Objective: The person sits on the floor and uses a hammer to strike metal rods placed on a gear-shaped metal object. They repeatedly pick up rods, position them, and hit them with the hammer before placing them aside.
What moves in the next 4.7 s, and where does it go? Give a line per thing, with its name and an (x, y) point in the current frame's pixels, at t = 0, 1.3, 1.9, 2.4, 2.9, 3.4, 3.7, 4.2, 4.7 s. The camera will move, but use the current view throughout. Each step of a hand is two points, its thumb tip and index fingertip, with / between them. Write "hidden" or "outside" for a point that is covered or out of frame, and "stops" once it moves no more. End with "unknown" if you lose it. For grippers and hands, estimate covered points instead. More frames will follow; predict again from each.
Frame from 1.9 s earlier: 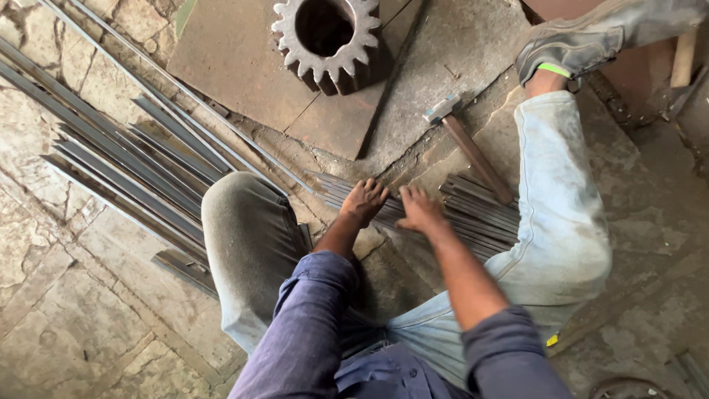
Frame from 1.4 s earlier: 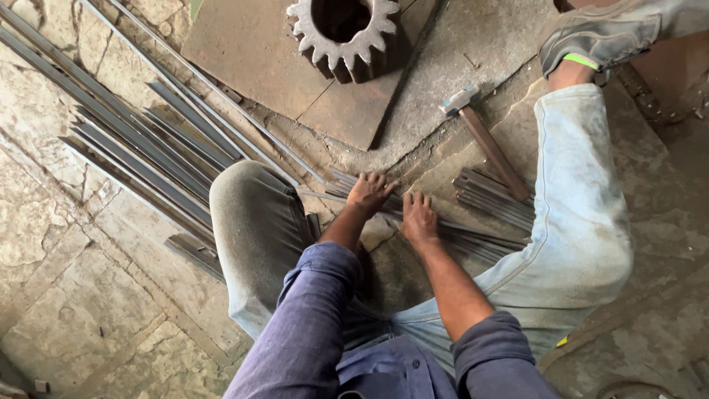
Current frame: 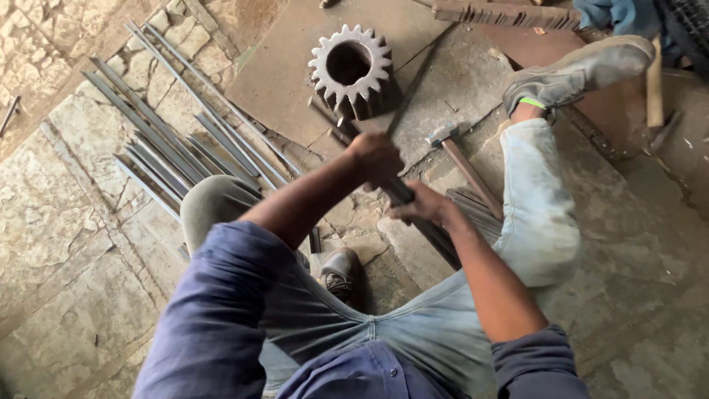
wooden-handled hammer with blue head: (465, 166) (465, 166) (465, 166) (465, 166) (465, 166) (465, 166) (460, 158) (457, 161) (439, 155)
bundle of square steel rods: (393, 186) (453, 295) (444, 203) (394, 79) (406, 54) (408, 70) (391, 95) stops
square steel rod: hidden hidden hidden hidden hidden hidden (401, 106) (390, 60) (371, 6)
left hand: (371, 186)/(377, 177) (489, 195)/(460, 169) (475, 168)/(457, 151) (412, 22)/(400, 26) (409, 89)/(400, 103) (416, 165)/(405, 172) (397, 167)/(395, 177) (401, 102)/(405, 114) (378, 41)/(404, 37)
right hand: (390, 214)/(394, 207) (449, 179)/(432, 163) (414, 185)/(416, 176) (388, 213)/(394, 208) (406, 153)/(412, 151) (412, 150)/(422, 142) (456, 159)/(469, 153) (468, 186)/(480, 177) (441, 180)/(439, 173)

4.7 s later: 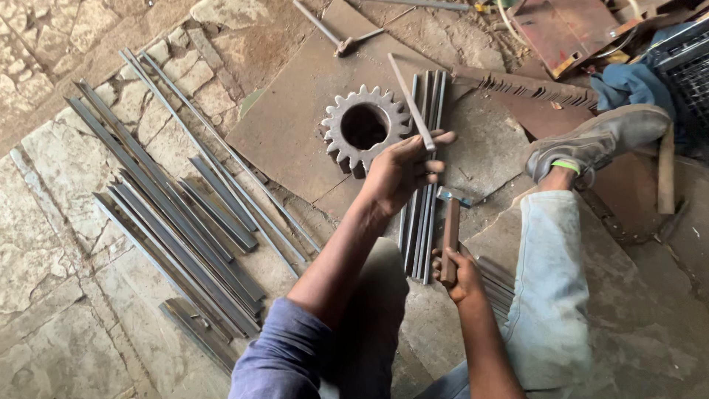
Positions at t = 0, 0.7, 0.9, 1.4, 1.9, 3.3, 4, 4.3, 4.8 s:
wooden-handled hammer with blue head: (451, 231) (451, 237) (451, 235) (471, 186) (413, 149) (421, 207) (426, 202) (456, 165) (420, 160)
square steel rod: (411, 102) (408, 89) (406, 89) (389, 110) (390, 121) (393, 101) (390, 101) (385, 115) (393, 105)
left hand: (415, 136)/(440, 134) (417, 105)/(438, 139) (413, 98)/(433, 134) (374, 184)/(380, 195) (364, 210)/(368, 223) (399, 129)/(421, 134) (396, 130)/(420, 136) (374, 190)/(380, 204) (382, 185)/(385, 196)
right hand: (448, 250)/(445, 241) (453, 250)/(433, 254) (452, 251)/(435, 261) (467, 232)/(454, 231) (424, 181)/(429, 183) (423, 220)/(421, 228) (433, 224)/(422, 241) (458, 214)/(442, 227) (428, 199)/(433, 205)

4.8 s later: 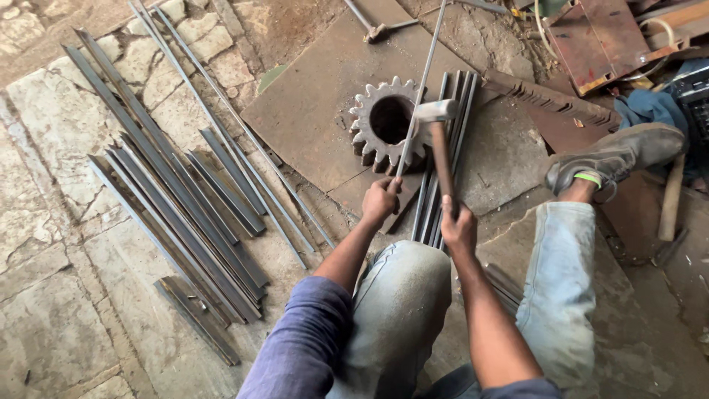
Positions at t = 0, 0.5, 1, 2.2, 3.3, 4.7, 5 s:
wooden-handled hammer with blue head: (441, 155) (438, 189) (439, 191) (529, 73) (443, 166) (478, 41) (426, 105)
square steel rod: (421, 94) (433, 97) (446, 80) (390, 162) (396, 101) (354, 190) (353, 191)
left hand: (400, 177)/(400, 188) (427, 129)/(438, 152) (446, 109)/(470, 120) (350, 239)/(351, 251) (346, 146)/(377, 153) (329, 231)/(333, 249) (329, 233)/(332, 251)
right hand: (446, 196)/(447, 202) (440, 214)/(444, 221) (441, 212)/(441, 222) (511, 144)/(492, 150) (457, 201)/(441, 219) (468, 113)/(458, 125) (431, 139)/(437, 150)

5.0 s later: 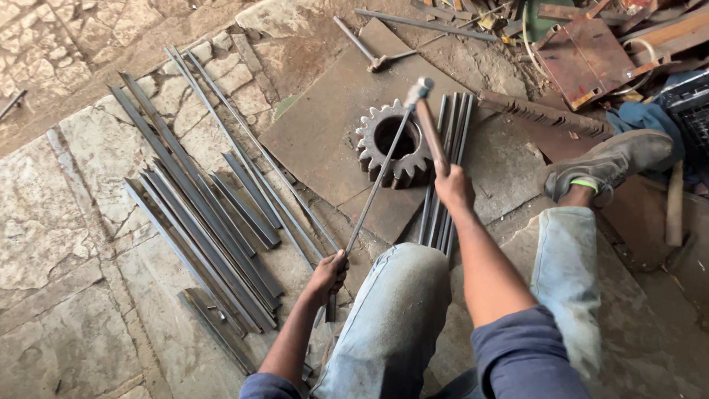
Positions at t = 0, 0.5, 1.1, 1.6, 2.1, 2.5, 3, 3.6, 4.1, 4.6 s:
wooden-handled hammer with blue head: (430, 131) (439, 189) (445, 211) (444, 190) (487, 159) (446, 169) (445, 213) (445, 221) (487, 180) (442, 147)
square steel rod: (364, 211) (406, 137) (438, 107) (415, 132) (421, 138) (415, 142) (449, 122) (458, 111) (415, 144) (386, 201)
left hand: (342, 251)/(345, 269) (407, 173)/(414, 174) (439, 139)/(454, 148) (413, 159)/(422, 168) (388, 214)/(394, 226) (385, 221)/(391, 232) (447, 155)/(465, 164) (459, 137)/(475, 154) (381, 215)/(381, 215) (350, 268)/(347, 262)
right hand: (436, 161)/(443, 172) (443, 227)/(450, 238) (443, 229)/(449, 238) (451, 230)/(448, 250) (477, 213)/(468, 215) (450, 212)/(453, 230) (446, 224)/(446, 237) (448, 229)/(443, 252) (489, 229)/(473, 243) (454, 186)/(452, 206)

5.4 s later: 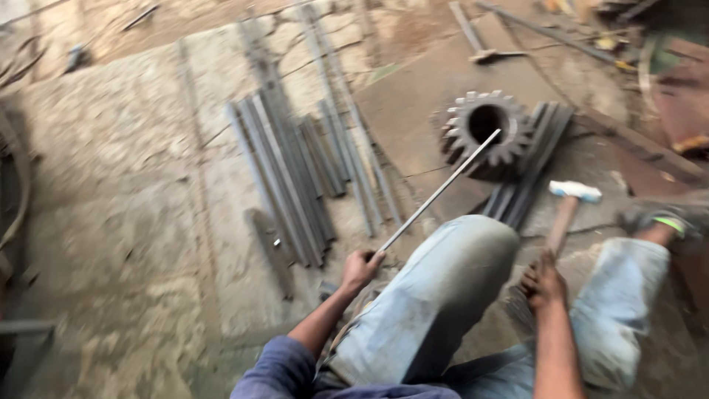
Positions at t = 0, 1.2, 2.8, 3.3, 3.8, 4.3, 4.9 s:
wooden-handled hammer with blue head: (562, 227) hidden (606, 244) hidden hidden hidden (610, 222)
square steel rod: (434, 197) (217, 303) (204, 353) stops
short angle iron pieces: (271, 253) (271, 253) (259, 230) (266, 222) (271, 222) (273, 222) (267, 224)
left hand: (382, 254)/(376, 259) (265, 287)/(275, 292) (272, 268)/(261, 269) (284, 256)/(272, 257) (293, 262)/(277, 260) (289, 257)/(271, 259) (287, 254)/(279, 253)

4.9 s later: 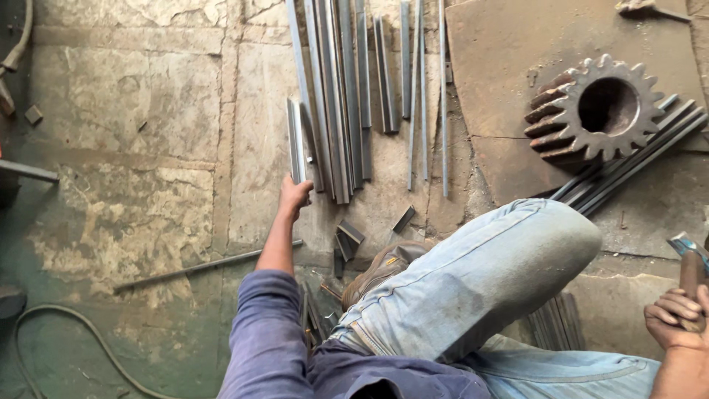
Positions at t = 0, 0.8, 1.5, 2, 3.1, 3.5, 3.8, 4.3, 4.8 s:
wooden-handled hammer with blue head: (691, 277) outside outside outside (616, 175) (619, 178) (645, 186) outside (684, 144)
square steel rod: hidden hidden (607, 158) (640, 167) outside outside (611, 149) (605, 136) (586, 148)
short angle iron pieces: (298, 144) (353, 107) (407, 70) stops
left hand: (311, 183)/(301, 178) (523, 70)/(505, 23) (521, 234)/(514, 219) (563, 241)/(546, 226) outside outside (569, 198)/(569, 209) (555, 178)/(556, 186) (527, 202)/(527, 206)
right hand: (701, 286)/(690, 289) outside outside outside (583, 214)/(581, 220) (591, 214)/(583, 218) (612, 211)/(598, 223) outside/(698, 232) (652, 191)/(636, 203)

